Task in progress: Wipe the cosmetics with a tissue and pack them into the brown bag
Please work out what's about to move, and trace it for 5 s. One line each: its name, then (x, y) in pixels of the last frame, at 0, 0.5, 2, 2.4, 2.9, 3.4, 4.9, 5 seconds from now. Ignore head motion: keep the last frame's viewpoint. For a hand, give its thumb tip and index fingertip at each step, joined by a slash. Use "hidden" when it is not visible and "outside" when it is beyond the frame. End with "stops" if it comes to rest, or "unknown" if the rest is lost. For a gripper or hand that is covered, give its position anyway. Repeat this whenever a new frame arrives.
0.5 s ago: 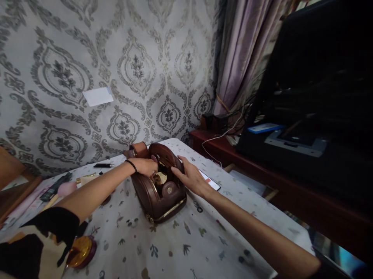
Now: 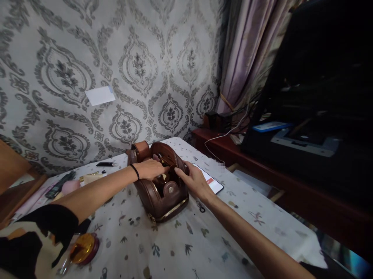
foundation bottle with black cap: (71, 250) (71, 250) (71, 250) (71, 250) (69, 244) (71, 241) (84, 249) (87, 250)
white tissue: hidden hidden (97, 276) outside outside outside outside outside
left hand: (156, 176)/(166, 171) (157, 179)/(166, 169) (93, 275)/(99, 275) (82, 272)/(87, 272) (60, 267)/(57, 265) (55, 271)/(60, 267) (65, 237)/(78, 237) (72, 239)/(81, 237)
right hand: (176, 167)/(176, 162) (176, 168)/(176, 163) (175, 193)/(182, 177) (108, 250)/(103, 241) (89, 261)/(88, 247) (78, 258)/(80, 245) (83, 251)/(88, 262) (86, 250)/(91, 259)

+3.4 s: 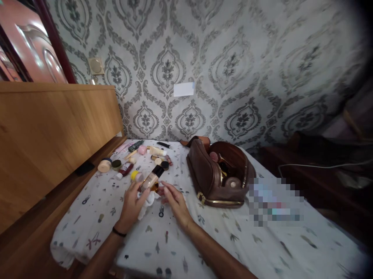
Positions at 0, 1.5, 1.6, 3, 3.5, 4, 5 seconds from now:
foundation bottle with black cap: (152, 178) (160, 186) (162, 188) (166, 192) (166, 194) (168, 190) (176, 181)
white tissue: (147, 202) (154, 197) (156, 198) (157, 198) (156, 198) (152, 182) (180, 196)
left hand: (147, 188)/(147, 188) (156, 173)/(158, 179) (160, 176)/(160, 179) (162, 179)/(163, 179) (162, 180)/(162, 182) (145, 169)/(148, 167) (175, 201)/(184, 198)
right hand: (164, 187)/(159, 183) (167, 186)/(164, 194) (167, 187)/(164, 194) (169, 184)/(164, 191) (170, 185)/(164, 193) (170, 182)/(167, 186) (179, 177)/(176, 182)

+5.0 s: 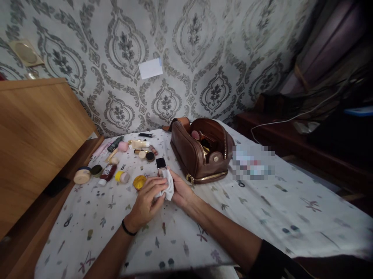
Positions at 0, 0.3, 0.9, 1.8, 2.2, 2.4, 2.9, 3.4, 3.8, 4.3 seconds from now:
foundation bottle with black cap: (163, 171) (160, 175) (160, 184) (157, 177) (160, 189) (160, 187) (161, 180) (160, 176) (160, 181) (160, 182)
white tissue: (167, 187) (168, 189) (152, 181) (162, 190) (146, 181) (147, 181) (155, 185) (163, 191) (153, 186) (153, 186)
left hand: (164, 193)/(171, 187) (165, 192)/(167, 194) (146, 179)/(148, 172) (158, 186)/(158, 186) (142, 176)/(141, 177) (144, 176)/(142, 177) (160, 186)/(155, 172) (164, 191)/(167, 191) (154, 184)/(156, 187) (154, 184)/(155, 182)
right hand: (163, 166)/(162, 173) (161, 169)/(161, 175) (157, 174)/(158, 178) (158, 175)/(160, 177) (155, 179)/(153, 183) (156, 177)/(155, 174) (157, 176)/(159, 172) (161, 170)/(161, 174) (160, 172)/(162, 174) (159, 173)/(160, 175)

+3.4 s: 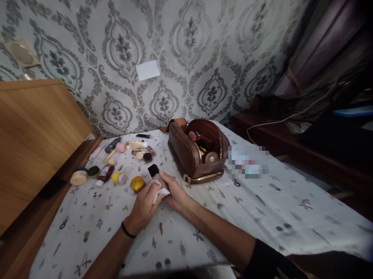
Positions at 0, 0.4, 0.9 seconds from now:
white tissue: (160, 191) (150, 186) (150, 186)
left hand: (161, 191)/(164, 191) (151, 184)/(153, 187) (151, 184)/(152, 182)

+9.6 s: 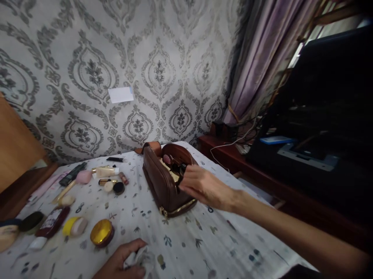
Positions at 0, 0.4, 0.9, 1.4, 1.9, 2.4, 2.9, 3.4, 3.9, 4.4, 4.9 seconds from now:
white tissue: (138, 258) (138, 262) (135, 266) (137, 267) (136, 267) (136, 269) (115, 251) outside (13, 248) (51, 236) (106, 221)
dark red bottle with white cap: (52, 224) (52, 224) (52, 224) (52, 224) (52, 224) (52, 224) (52, 224) (52, 224) (50, 221) (82, 206) (125, 226)
left hand: (139, 267)/(144, 244) (142, 269)/(151, 246) (142, 276)/(151, 255) outside/(151, 258) outside/(151, 260) outside/(152, 257) (111, 252)/(126, 235) (27, 244)/(16, 248) (38, 237)/(33, 239) (65, 224)/(64, 227) (114, 217)/(115, 217)
right hand: (179, 187)/(187, 195) (150, 234)/(160, 243) (114, 221)/(120, 232) (112, 226)/(121, 236) (112, 228)/(121, 236) (110, 229)/(122, 237) (112, 233)/(124, 238) (113, 227)/(121, 237) (114, 228)/(121, 238) (119, 229)/(120, 207) (116, 242)/(122, 232)

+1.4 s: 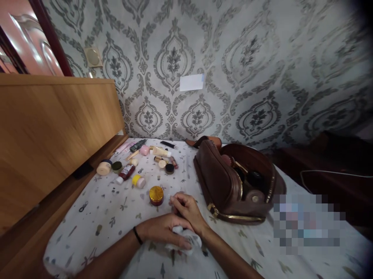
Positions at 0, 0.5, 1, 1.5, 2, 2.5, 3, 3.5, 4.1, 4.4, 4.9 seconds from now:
white tissue: (188, 239) (187, 238) (187, 240) (173, 215) (106, 181) (111, 177) (135, 180) (172, 189) (166, 197) (175, 202) (176, 204)
dark red bottle with white cap: (126, 172) (126, 172) (126, 172) (126, 172) (126, 172) (126, 171) (150, 170) (179, 201) (179, 208) (183, 199) (185, 200)
left hand: (194, 252)/(199, 241) (193, 254)/(199, 243) (192, 254)/(199, 241) (174, 214)/(180, 209) (117, 178)/(112, 178) (122, 178)/(118, 177) (143, 177)/(140, 179) (179, 190)/(178, 190) (175, 194)/(172, 183) (183, 207)/(177, 184) (184, 215)/(183, 184)
right hand: (169, 196)/(171, 207) (169, 197)/(171, 207) (168, 197)/(172, 208) (168, 201)/(174, 210) (169, 197)/(172, 208) (169, 198)/(172, 209) (172, 201)/(176, 185) (173, 209)/(177, 205) (188, 210)/(173, 204) (194, 199)/(183, 190) (191, 197)/(182, 186)

